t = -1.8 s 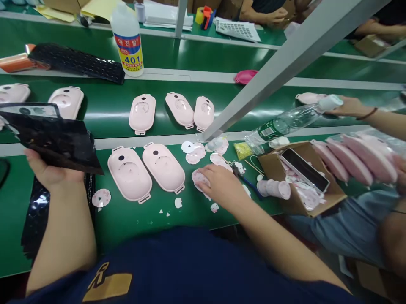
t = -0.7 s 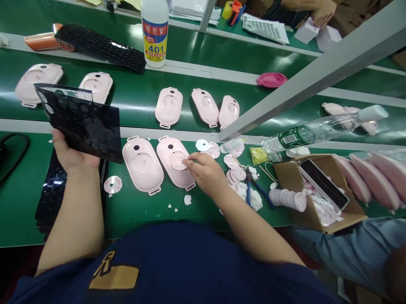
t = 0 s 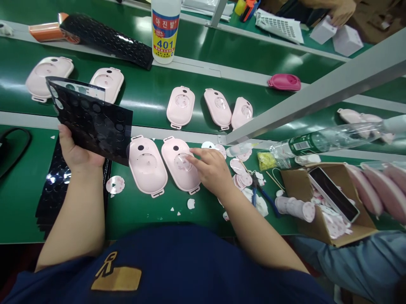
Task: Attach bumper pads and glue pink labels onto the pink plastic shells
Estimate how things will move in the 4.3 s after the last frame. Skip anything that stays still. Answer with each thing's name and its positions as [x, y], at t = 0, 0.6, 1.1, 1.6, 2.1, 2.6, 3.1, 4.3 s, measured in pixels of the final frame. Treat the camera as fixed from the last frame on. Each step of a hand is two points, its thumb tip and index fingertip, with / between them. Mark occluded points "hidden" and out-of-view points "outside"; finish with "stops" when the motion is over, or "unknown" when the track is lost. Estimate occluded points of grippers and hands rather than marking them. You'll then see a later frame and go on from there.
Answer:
black sheet of bumper pads: [95, 123] [94, 124] [94, 122] [94, 123] [93, 123] [97, 122] [97, 121] [84, 126]
pink plastic shell: [181, 165] [181, 165] [181, 165] [181, 165] [181, 165] [181, 165] [177, 162] [176, 100]
round pink label: hidden hidden [218, 184] [221, 188] [148, 162] stops
left hand: [65, 125]/[84, 107] [63, 124]/[84, 107] [71, 126]/[82, 106] [63, 127]/[84, 110] [57, 124]/[76, 114] [58, 124]/[76, 110] [60, 124]/[76, 108] [46, 126]/[64, 113]
right hand: [197, 161]/[184, 159] [206, 171]/[192, 160] [219, 188]/[216, 184] [215, 193]/[211, 190] [156, 166]/[147, 165] [160, 187]/[147, 167] [176, 173]/[169, 151] [165, 117]/[178, 93]

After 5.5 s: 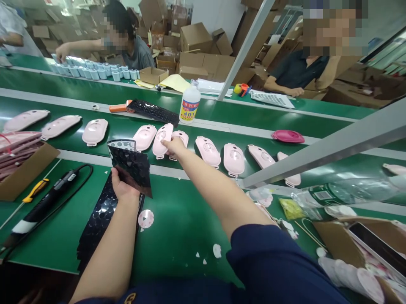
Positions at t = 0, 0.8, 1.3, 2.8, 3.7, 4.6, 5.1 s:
black sheet of bumper pads: [132, 167] [131, 167] [134, 160] [131, 160] [137, 159] stops
pink plastic shell: [162, 140] [194, 149] stops
pink plastic shell: [180, 141] [188, 147] [203, 229] [192, 225] stops
round pink label: hidden hidden hidden [248, 241] [194, 220] stops
left hand: [113, 167]/[123, 161] [111, 166]/[118, 161] [120, 165]/[132, 153] [118, 165]/[131, 153] [118, 163]/[131, 155] [114, 165]/[128, 152] [114, 164]/[128, 151]
right hand: [160, 140]/[165, 142] [181, 143]/[184, 144] [186, 239]/[196, 206] [256, 246]/[248, 244] [200, 259]/[195, 227] [195, 266]/[195, 230] [198, 262]/[193, 229]

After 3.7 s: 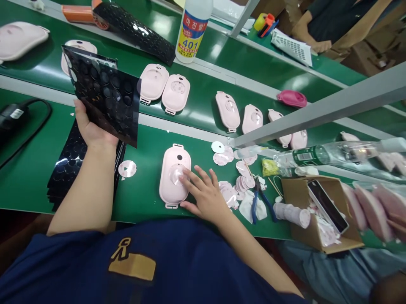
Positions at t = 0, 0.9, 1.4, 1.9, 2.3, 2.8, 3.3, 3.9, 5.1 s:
black sheet of bumper pads: [107, 95] [110, 95] [110, 96] [105, 105] [98, 104] [90, 120] [101, 111] [97, 107] [291, 232]
pink plastic shell: [175, 176] [175, 176] [175, 176] [173, 174] [173, 138] [139, 79] [158, 87] stops
pink plastic shell: [154, 82] [154, 82] [154, 82] [154, 82] [154, 82] [154, 82] [184, 75] [184, 167] [204, 180]
pink plastic shell: [78, 53] [78, 53] [78, 53] [78, 53] [78, 53] [78, 53] [78, 53] [78, 53] [123, 70]
round pink label: [178, 175] [181, 175] [179, 174] [158, 84] stops
left hand: [75, 94]/[97, 87] [75, 103]/[94, 84] [75, 102]/[95, 85] [70, 100]/[89, 84] [71, 106]/[81, 98] [77, 103]/[86, 100] [76, 104]/[86, 98] [67, 97]/[82, 93] [127, 56]/[119, 50]
right hand: [179, 203]/[178, 178] [175, 208]/[177, 180] [177, 204]/[176, 179] [176, 187]/[186, 180] [180, 137]/[186, 138] [139, 78]/[143, 77] [164, 101]/[169, 79] [174, 193]/[168, 166] [283, 233]/[342, 240]

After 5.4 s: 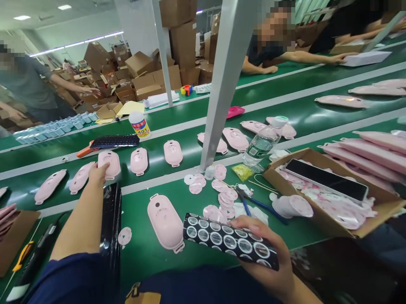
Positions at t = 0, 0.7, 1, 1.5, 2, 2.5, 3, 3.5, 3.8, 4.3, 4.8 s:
black sheet of bumper pads: [230, 241] [210, 245] [216, 234] [238, 214] [188, 251] [80, 231] [95, 225] [97, 228] [91, 233] [103, 228] [104, 228]
pink plastic shell: [109, 164] [142, 230] [149, 222] [156, 218] [150, 223] stops
round pink label: hidden hidden hidden hidden hidden hidden [212, 221] [176, 215] [179, 214] stops
left hand: [110, 158]/[107, 158] [135, 242]/[130, 228] [144, 234]/[141, 218] [154, 225]/[148, 213] [146, 273]/[152, 227] [86, 238]/[79, 216] [87, 234]/[93, 210] [85, 243]/[88, 215] [82, 248]/[87, 221] [94, 242]/[100, 215] [94, 244]/[94, 217]
right hand: [238, 247]/[249, 229] [217, 249]/[219, 224] [219, 241]/[225, 216] [234, 228]/[256, 201] unknown

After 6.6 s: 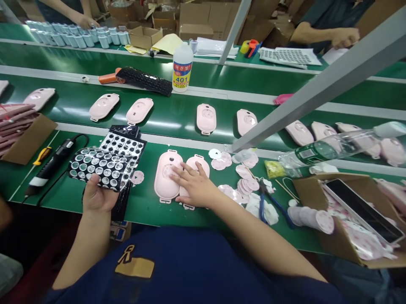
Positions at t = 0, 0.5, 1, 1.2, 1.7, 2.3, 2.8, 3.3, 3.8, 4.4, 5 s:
black sheet of bumper pads: [107, 162] [116, 153] [96, 150] [111, 155] [175, 157] [152, 170] [105, 116] [118, 119] [45, 92] [111, 163] [111, 163]
pink plastic shell: [140, 111] [140, 111] [140, 111] [140, 111] [140, 111] [140, 111] [140, 111] [140, 111] [140, 111] [140, 111] [176, 106]
round black bumper pad: hidden hidden hidden hidden hidden [175, 185] [159, 116] [168, 116] [192, 140] [204, 196] [242, 209]
left hand: [98, 170]/[101, 153] [107, 168]/[105, 152] [82, 170]/[77, 155] [93, 167]/[98, 156] [157, 180]/[160, 172] [155, 187]/[161, 187] [109, 127]/[100, 125] [111, 125]/[101, 127] [64, 139]/[5, 100] [134, 133]/[133, 125] [177, 101]/[175, 103]

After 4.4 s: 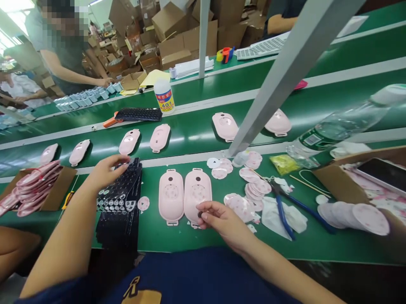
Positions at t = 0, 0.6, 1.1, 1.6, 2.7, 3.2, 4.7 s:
pink plastic shell: [160, 137] [164, 132] [198, 200] [206, 203] [208, 204] [209, 202] [186, 191]
round black bumper pad: [201, 215] [244, 223] [207, 230] [207, 235] [211, 234] [212, 232] [200, 231]
left hand: [132, 166]/[131, 159] [165, 127]/[165, 129] [190, 204]/[191, 186] [197, 218]/[197, 186] [201, 218]/[204, 192] [203, 218]/[205, 192] [184, 229]/[178, 193]
right hand: [201, 213]/[198, 210] [241, 223]/[238, 224] [220, 233]/[208, 234] [220, 240]/[207, 240] [224, 237]/[210, 239] [225, 238]/[211, 237] [195, 236]/[194, 201]

